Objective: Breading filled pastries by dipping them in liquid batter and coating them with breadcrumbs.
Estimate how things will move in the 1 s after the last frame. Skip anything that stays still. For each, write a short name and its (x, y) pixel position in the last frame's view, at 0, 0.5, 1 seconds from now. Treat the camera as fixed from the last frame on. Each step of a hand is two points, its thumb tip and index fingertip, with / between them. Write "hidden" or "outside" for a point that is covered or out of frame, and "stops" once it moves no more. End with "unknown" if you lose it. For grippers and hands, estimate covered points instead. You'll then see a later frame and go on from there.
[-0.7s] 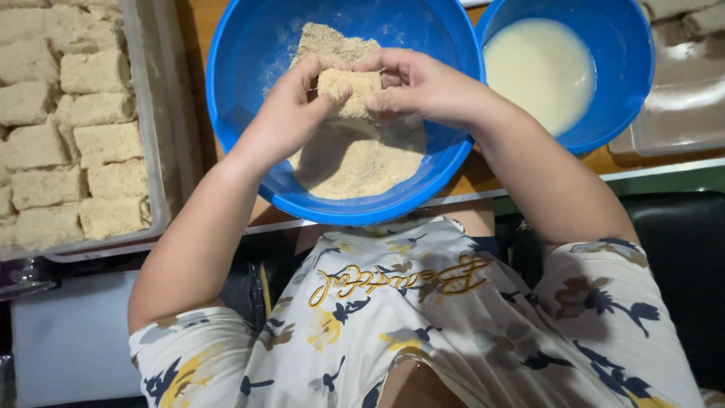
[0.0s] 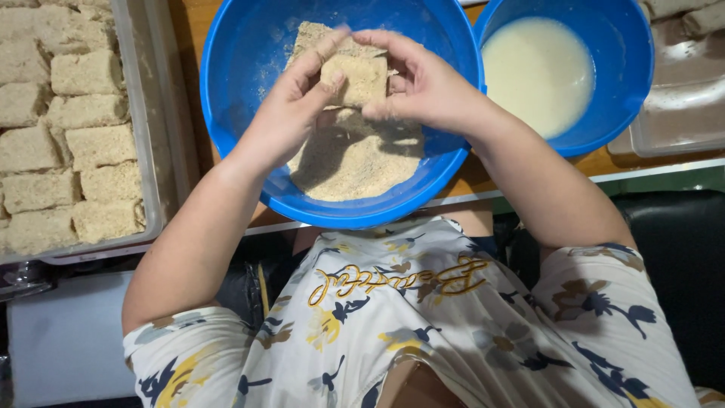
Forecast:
left hand: (341, 80)/(344, 36) (318, 60)/(335, 35) (330, 69)/(341, 51)

